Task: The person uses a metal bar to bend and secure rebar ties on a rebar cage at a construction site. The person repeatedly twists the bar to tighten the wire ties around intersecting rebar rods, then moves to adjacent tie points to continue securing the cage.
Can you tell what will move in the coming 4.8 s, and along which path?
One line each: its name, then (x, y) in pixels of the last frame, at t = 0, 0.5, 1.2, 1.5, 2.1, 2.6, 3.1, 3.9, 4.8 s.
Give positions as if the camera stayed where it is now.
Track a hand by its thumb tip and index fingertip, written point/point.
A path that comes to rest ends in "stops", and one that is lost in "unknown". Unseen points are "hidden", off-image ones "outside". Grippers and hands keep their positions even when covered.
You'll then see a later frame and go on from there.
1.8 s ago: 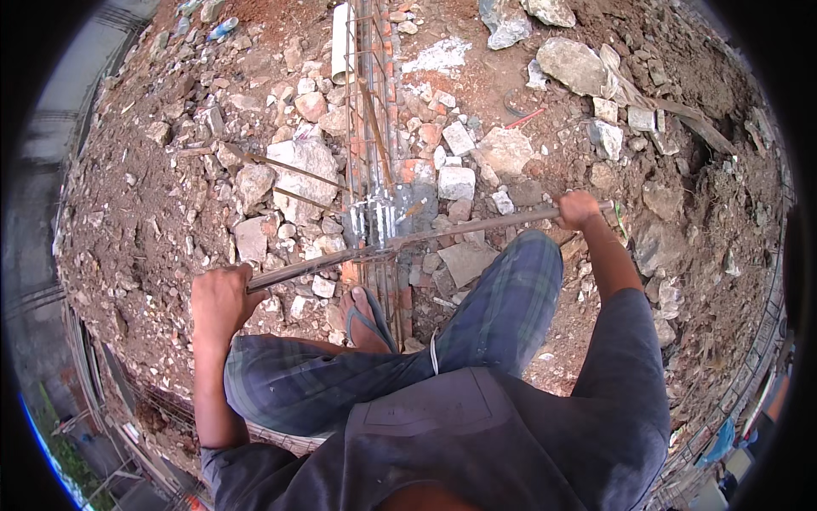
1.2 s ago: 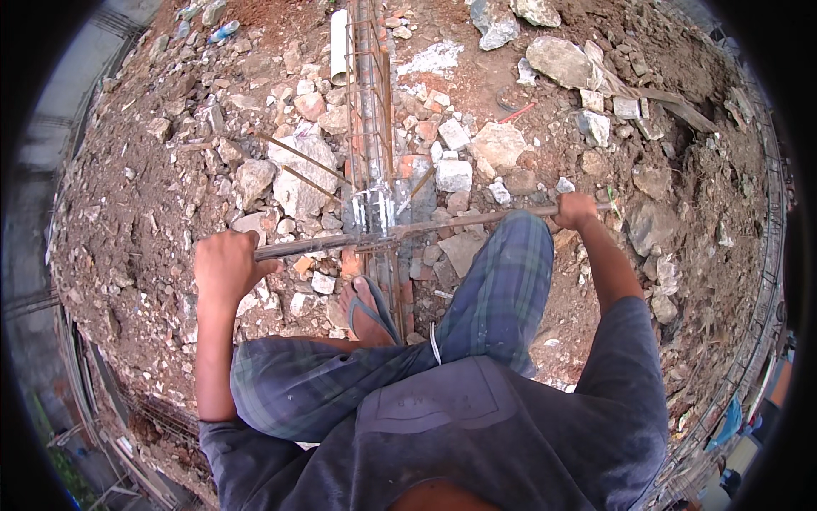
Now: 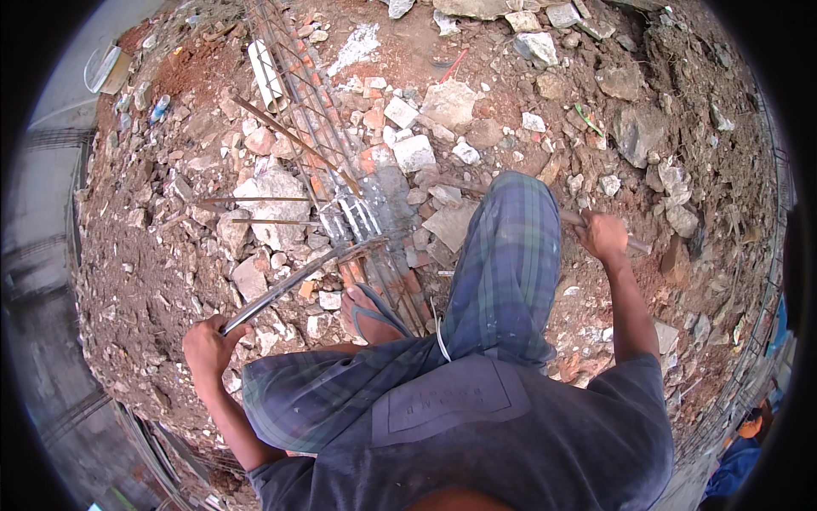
short shiny steel rebar bender: (281, 287) (276, 287) (268, 282) (242, 284) (307, 324) (324, 311) (331, 307) (350, 300) (368, 296)
long rusty pipe rebar bender: (564, 217) (567, 241) (564, 257) (565, 256) (592, 260) (567, 216) (428, 192) (184, 330) (206, 313)
left hand: (251, 329)/(223, 331) (242, 329)/(216, 330) (235, 323)/(208, 320) (205, 350)/(187, 352) (283, 361)/(272, 365) (321, 358)/(320, 363) (336, 341)/(337, 344) (359, 329)/(357, 331) (380, 324)/(381, 331)
right hand: (577, 227)/(584, 222) (565, 247)/(569, 238) (562, 259)/(564, 252) (555, 239)/(558, 235) (570, 211)/(579, 211) (605, 221)/(613, 209) (495, 157)/(479, 141) (89, 370)/(112, 333) (141, 339)/(153, 315)

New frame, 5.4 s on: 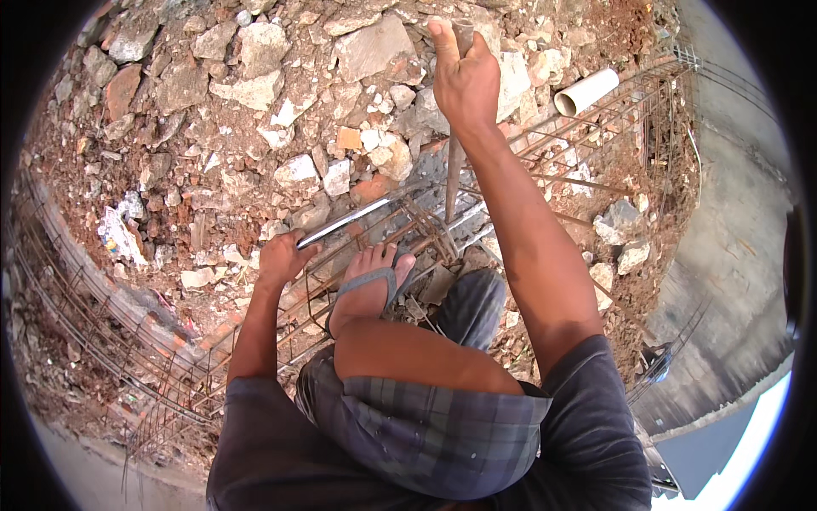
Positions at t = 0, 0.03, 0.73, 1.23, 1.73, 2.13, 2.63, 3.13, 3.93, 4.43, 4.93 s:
short shiny steel rebar bender: (345, 218) (344, 220) (345, 216) (343, 216) (343, 214) (345, 216) (347, 219) (343, 205) (328, 218) (336, 216) (341, 204)
long rusty pipe rebar bender: (456, 147) (455, 151) (458, 154) (474, 181) (477, 172) (488, 172) (499, 171) (484, 141) (465, 137) (590, 196) (603, 406)
left hand: (319, 249)/(304, 237) (319, 249)/(304, 237) (319, 245)/(306, 234) (319, 244)/(303, 236) (318, 242)/(302, 233) (320, 243)/(304, 235) (321, 249)/(304, 241) (318, 234)/(297, 223) (298, 249)/(274, 245) (308, 249)/(283, 247) (300, 250)/(285, 255)
right hand: (429, 19)/(445, 46) (429, 25)/(444, 51) (463, 33)/(468, 65) (494, 77)/(493, 114) (486, 56)/(485, 94) (561, 71)/(506, 123) (527, 72)/(510, 121) (491, 18)/(483, 66) (451, 35)/(457, 14) unknown

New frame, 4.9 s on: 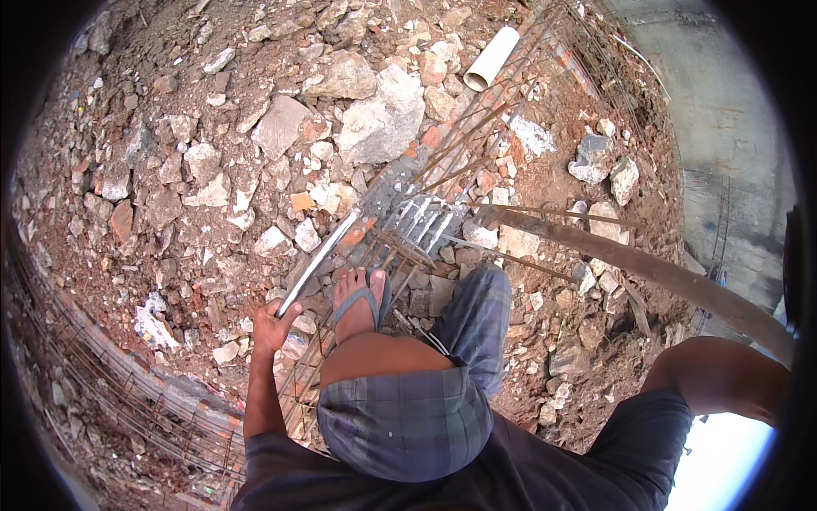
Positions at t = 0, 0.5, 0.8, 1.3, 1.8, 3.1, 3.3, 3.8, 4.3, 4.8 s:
short shiny steel rebar bender: (318, 259) (323, 191) (346, 216) (408, 323) (509, 314) (417, 336) (396, 301) (379, 283) (378, 291) (394, 317)
long rusty pipe rebar bender: (603, 323) (660, 371) (568, 353) (512, 383) (521, 372) stops
left hand: (297, 308)/(289, 317) (333, 293)/(319, 306) (329, 322)/(313, 334) (363, 349)/(339, 335) (472, 350)/(451, 343) (435, 318)/(441, 306) (415, 290)/(426, 286) (392, 282)/(394, 274) (397, 289)/(392, 276) (413, 308)/(415, 290)

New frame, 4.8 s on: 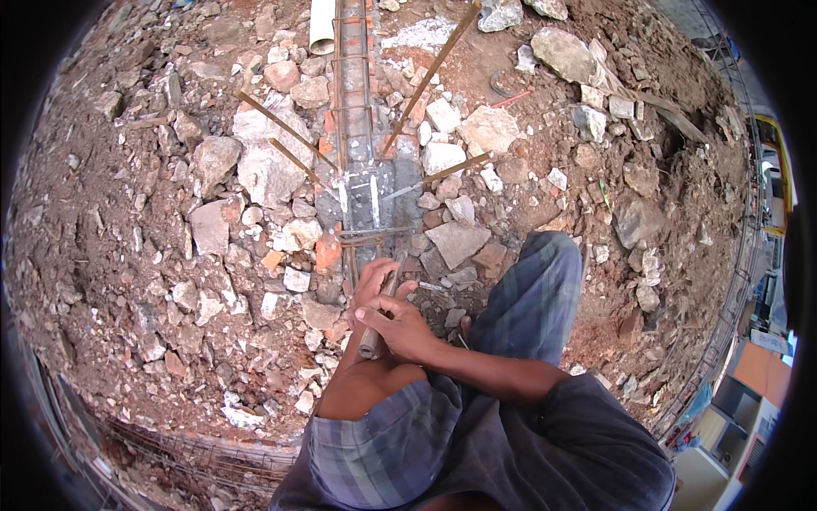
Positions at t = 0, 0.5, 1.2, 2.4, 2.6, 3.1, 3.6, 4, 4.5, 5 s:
short shiny steel rebar bender: (382, 307) (362, 281) (405, 279) (362, 257) (361, 266) (359, 268) (381, 281) (397, 290) (372, 278) (367, 275)
long rusty pipe rebar bender: (583, 271) (583, 271) (576, 306) (275, 198) (361, 192) (304, 230) (309, 290) (315, 300) (299, 290) (342, 340)
left hand: (407, 282)/(396, 266) (373, 266)/(383, 266) (428, 276)/(431, 282) (375, 250)/(367, 243) (374, 261)/(365, 255) (377, 263)/(359, 251) (380, 267)/(367, 252) (363, 278)/(347, 267) (315, 278)/(313, 264) (341, 273)/(336, 267)
right hand: (358, 311)/(359, 319) (463, 254)/(455, 243) (579, 282)/(587, 283) (296, 125)/(316, 131) (360, 145)/(364, 132) (291, 263)/(310, 244) (260, 349)/(275, 302) (265, 375)/(274, 326) (242, 356)/(254, 311) (317, 410)/(308, 378)

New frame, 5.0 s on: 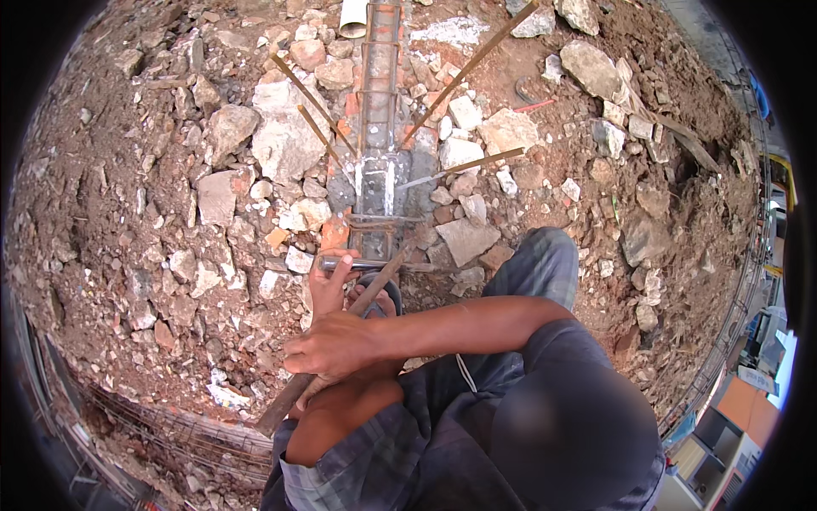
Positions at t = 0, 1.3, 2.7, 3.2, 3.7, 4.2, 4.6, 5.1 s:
short shiny steel rebar bender: (374, 263) (376, 260) (473, 224) (542, 227) (481, 206) (515, 222) (513, 231) (520, 225)
long rusty pipe rebar bender: (342, 326) (344, 281) (318, 288) (324, 298) (323, 305) (318, 306) (327, 300) (328, 302)
left hand: (348, 258)/(342, 251) (195, 339)/(242, 351) (166, 352)/(198, 359) (191, 377)/(233, 382) (208, 369)/(250, 376) (213, 361)/(250, 369) (218, 353)/(255, 365) (221, 356)/(258, 367)
right hand: (311, 396)/(304, 362) (395, 273)/(403, 256) (489, 242)/(498, 233) (507, 216)/(508, 234) (452, 193)/(463, 214) (558, 195)/(536, 214) (564, 214)/(542, 226) (563, 201)/(541, 218)

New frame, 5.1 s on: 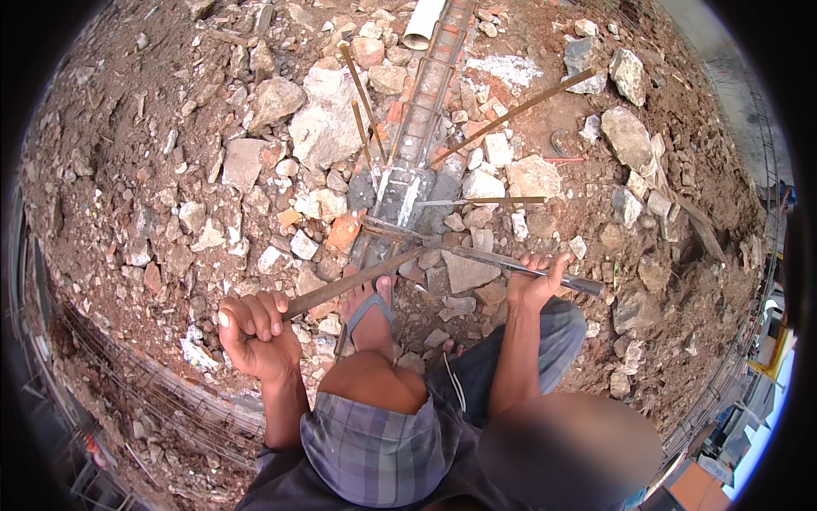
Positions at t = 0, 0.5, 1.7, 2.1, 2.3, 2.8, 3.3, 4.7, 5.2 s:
short shiny steel rebar bender: (523, 268) (511, 262) (479, 247) (470, 236) (476, 233) (451, 220) (426, 204) (455, 221) (441, 188)
long rusty pipe rebar bender: (329, 290) (323, 291) (299, 276) (291, 278) (296, 274) (307, 282) (314, 283) (276, 223) (240, 158)
left hand: (214, 311)/(245, 332) (218, 310)/(246, 328) (173, 269)/(190, 291) (161, 277)/(178, 293) (169, 272)/(183, 281) (181, 293)/(196, 303) (195, 299)/(209, 309) (163, 184)/(178, 208) (196, 85)/(194, 122)
right hand: (570, 256)/(545, 266) (553, 244)/(530, 264) (471, 204)/(477, 247) (466, 194)/(483, 240) (476, 191)/(491, 235) (429, 173)/(452, 222) (404, 152)/(435, 203) (542, 179)/(530, 215) (501, 136)/(513, 167)

